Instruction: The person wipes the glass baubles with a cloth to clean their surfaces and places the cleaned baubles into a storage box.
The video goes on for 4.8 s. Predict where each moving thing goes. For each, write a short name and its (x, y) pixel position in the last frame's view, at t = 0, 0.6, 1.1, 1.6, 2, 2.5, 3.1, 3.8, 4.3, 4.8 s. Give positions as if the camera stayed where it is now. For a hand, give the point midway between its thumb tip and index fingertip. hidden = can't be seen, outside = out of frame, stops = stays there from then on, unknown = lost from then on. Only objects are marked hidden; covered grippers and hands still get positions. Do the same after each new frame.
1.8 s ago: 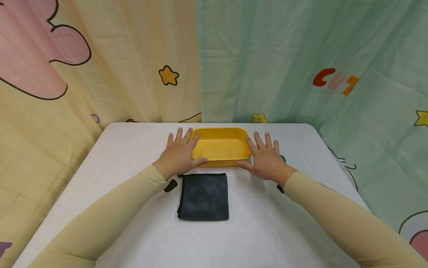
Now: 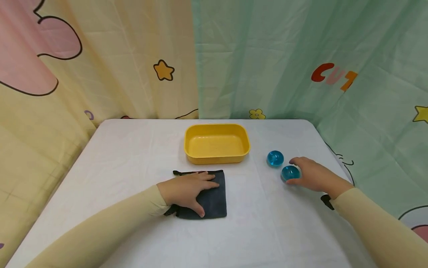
dark gray cloth: (202, 194) (202, 194) (202, 194) (203, 195) (203, 195) (203, 194) (198, 180) (206, 173) stops
blue glass bauble: (290, 175) (289, 176) (289, 176) (289, 176) (289, 176) (289, 176) (270, 174) (229, 166) (224, 162) (218, 163)
left hand: (210, 201) (212, 199) (216, 202) (217, 203) (218, 204) (217, 199) (207, 173) (209, 163) stops
right hand: (287, 174) (285, 178) (285, 178) (285, 179) (285, 178) (284, 179) (264, 176) (225, 168) (220, 166) (217, 165)

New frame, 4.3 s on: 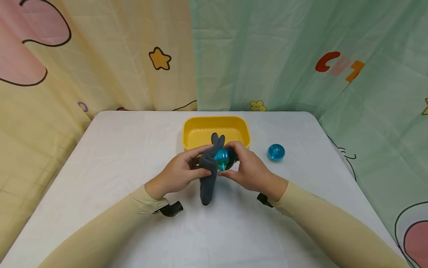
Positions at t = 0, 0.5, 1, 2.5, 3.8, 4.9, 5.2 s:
blue glass bauble: (224, 159) (218, 159) (215, 158) (212, 159) stops
right hand: (220, 162) (217, 161) (216, 157) (214, 160) (212, 164) (210, 157) (211, 160)

